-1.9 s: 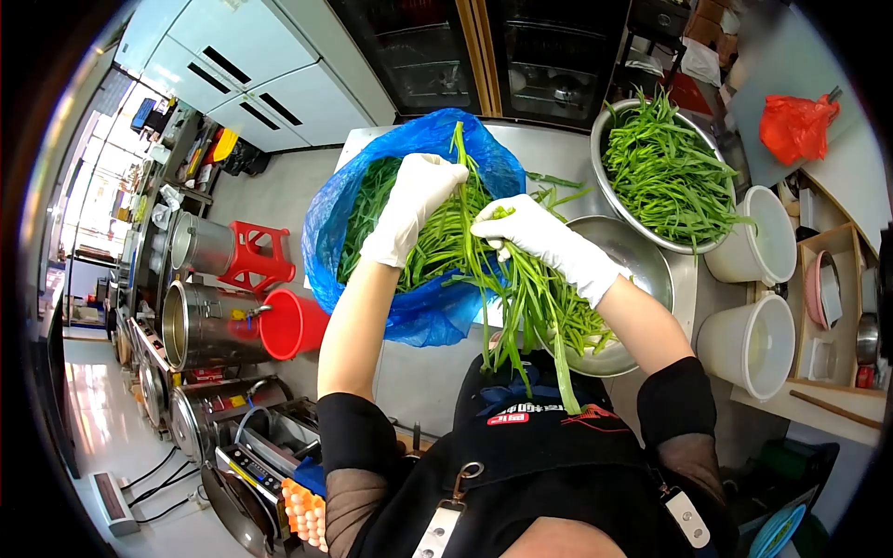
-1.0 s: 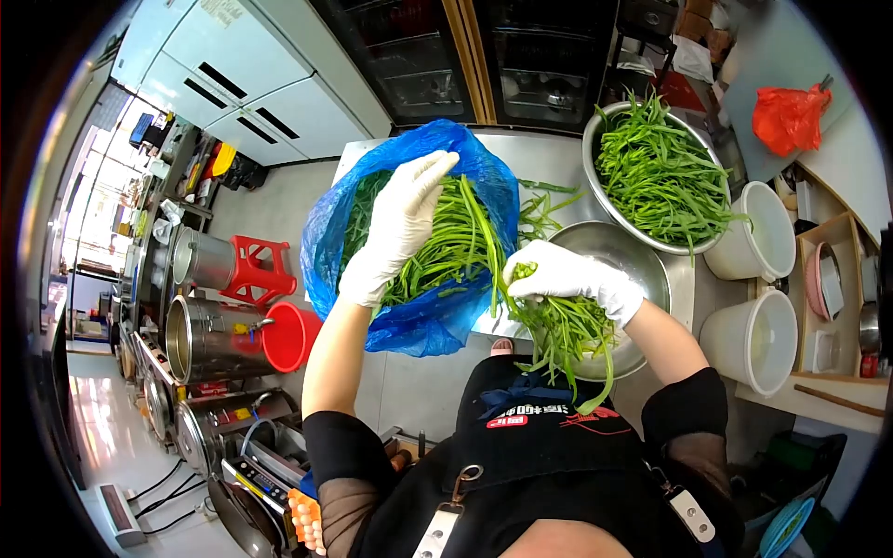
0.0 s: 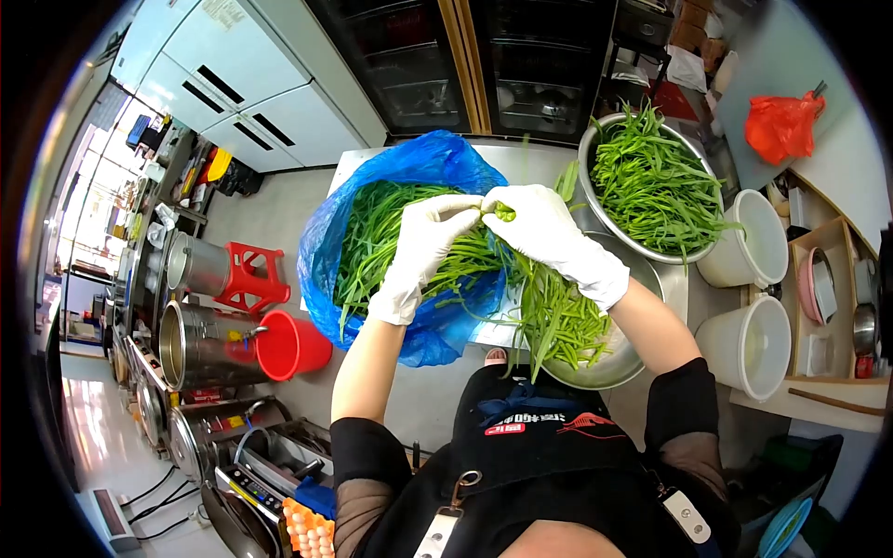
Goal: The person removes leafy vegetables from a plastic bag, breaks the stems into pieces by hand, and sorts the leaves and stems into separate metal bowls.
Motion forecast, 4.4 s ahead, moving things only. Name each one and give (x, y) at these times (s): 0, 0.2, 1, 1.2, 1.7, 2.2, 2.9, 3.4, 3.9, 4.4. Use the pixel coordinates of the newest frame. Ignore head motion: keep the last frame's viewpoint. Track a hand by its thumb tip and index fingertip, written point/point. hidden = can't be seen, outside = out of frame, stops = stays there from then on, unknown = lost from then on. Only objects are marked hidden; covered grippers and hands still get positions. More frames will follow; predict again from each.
bunch of leafy greens: (547, 290) (553, 293) (585, 289) (568, 304) (542, 316) (542, 315) (585, 259) (605, 272) (576, 215) (554, 271)
water spinach stalk: hidden hidden (452, 256) (444, 246) (434, 228) (443, 236) (456, 240) (424, 220) (467, 225) (500, 222)
left hand: (479, 215)/(483, 204) (477, 223)/(482, 213) (404, 236)/(406, 230) (381, 228)/(387, 219) (365, 221)/(369, 210) (372, 234)/(376, 222) (379, 233)/(392, 219) (345, 224)/(351, 206) (416, 228)/(427, 211) (460, 242)/(467, 229)
right hand: (489, 220)/(490, 211) (488, 224)/(488, 215) (548, 235)/(544, 236) (519, 257)/(520, 259) (491, 271)/(490, 272) (512, 253)/(506, 259) (532, 259)/(540, 253) (591, 220)/(591, 225) (504, 240)/(503, 225) (535, 213)/(531, 219)

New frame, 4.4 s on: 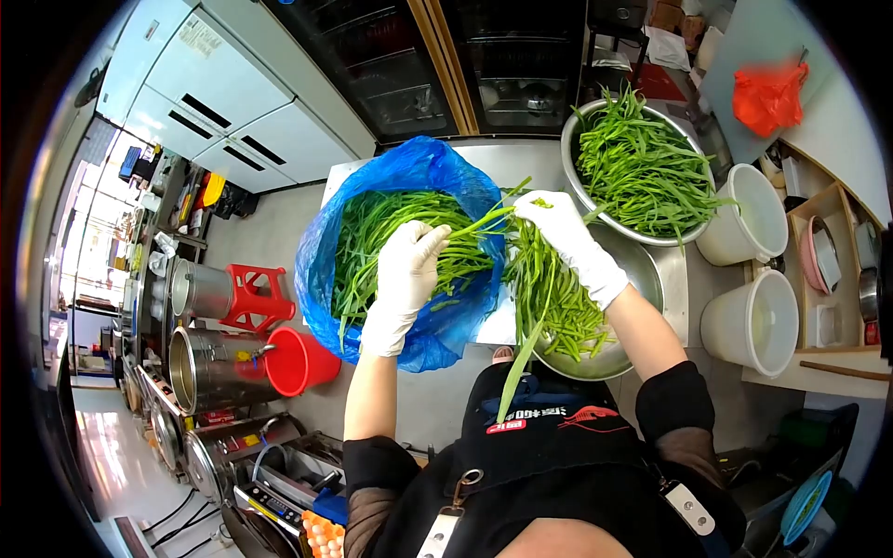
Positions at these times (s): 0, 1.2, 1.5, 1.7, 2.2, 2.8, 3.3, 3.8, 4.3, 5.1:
bunch of leafy greens: (541, 265) (680, 188) (748, 131) (680, 172) (640, 153) hidden hidden hidden hidden hidden
water spinach stalk: hidden hidden hidden hidden hidden (374, 269) (386, 230) (428, 251) (443, 304) hidden
left hand: (444, 245)/(448, 232) (540, 265)/(548, 269) (566, 310)/(571, 305) (574, 319)/(580, 312) (567, 322)/(571, 311) (357, 275)/(354, 272) (365, 277)/(358, 272) (435, 312)/(425, 298) (385, 258)/(403, 239) (407, 271)/(408, 248)
right hand: (516, 209)/(514, 215) (691, 146)/(690, 142) (695, 123)/(697, 123) (634, 190)/(634, 187) (642, 193)/(638, 155) (538, 248)/(536, 238) (448, 283)/(441, 277) (443, 280)/(441, 291) (465, 328)/(464, 336) (459, 248)/(454, 241)

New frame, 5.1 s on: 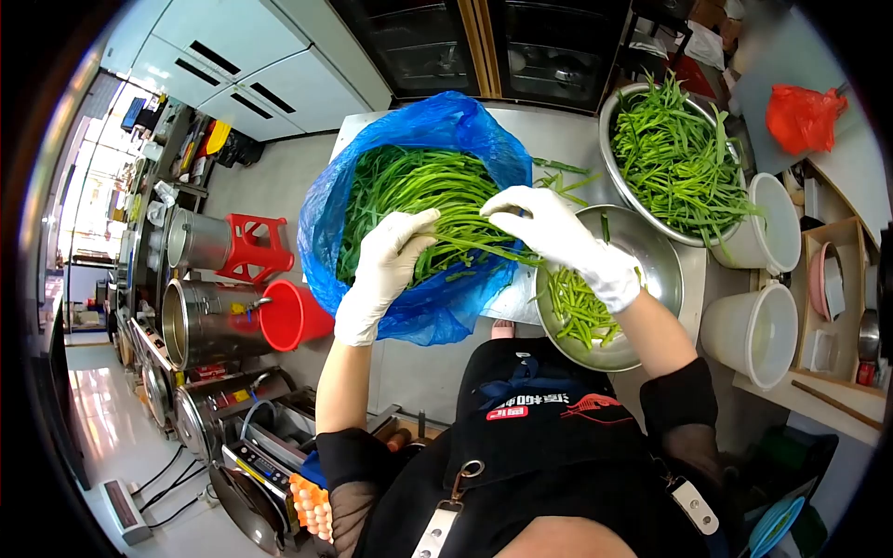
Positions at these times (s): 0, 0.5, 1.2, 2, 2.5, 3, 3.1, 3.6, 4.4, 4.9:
water spinach stalk: (481, 247) (484, 250) (446, 234) (466, 236) (493, 255) hidden hidden hidden hidden hidden
small bunch of leafy greens: hidden hidden hidden hidden hidden (675, 246) (661, 262) (623, 251) (552, 250) (552, 253)
water spinach stalk: hidden hidden hidden hidden hidden hidden hidden (401, 233) (475, 227) (473, 228)
left hand: (430, 239)/(436, 214) (436, 245)/(438, 205) (393, 240)/(387, 208) (416, 258)/(415, 247) (484, 257)/(493, 262) (491, 230)/(488, 233) (455, 213)/(450, 215) (399, 223)/(399, 215) (426, 258)/(429, 249) (432, 258)/(435, 254)
right hand: (493, 221)/(487, 212) (454, 239)/(448, 231) (518, 232)/(516, 226) (519, 190)/(514, 192) (502, 248)/(497, 241) (678, 218)/(678, 204) (655, 227)/(654, 219) (612, 233)/(611, 225) (527, 193)/(526, 197) (532, 198)/(528, 208)

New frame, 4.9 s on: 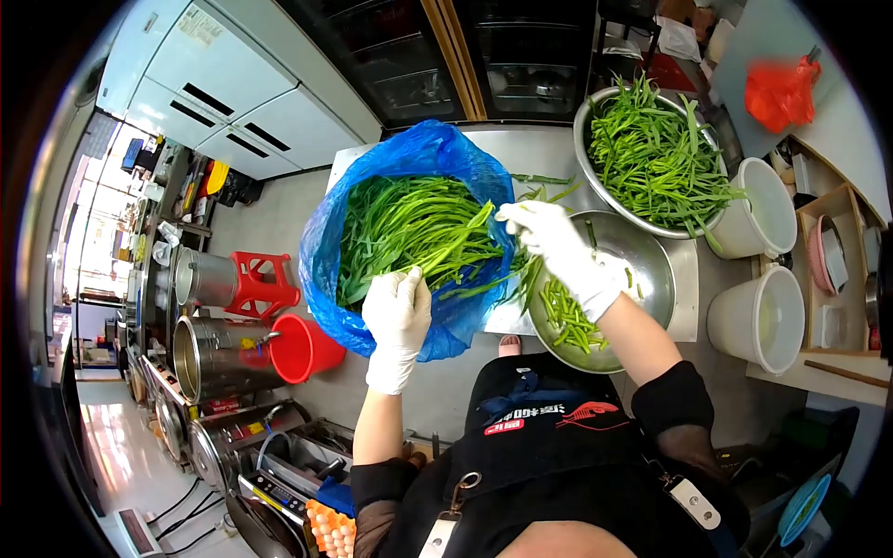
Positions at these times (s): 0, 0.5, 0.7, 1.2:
small bunch of leafy greens: (530, 261) (519, 258) (523, 247) (523, 241)
water spinach stalk: (453, 246) (463, 249) (447, 242) (327, 207)
left hand: (419, 276)/(420, 272) (429, 282)/(431, 280) (412, 277)/(413, 273) (335, 232)/(331, 225)

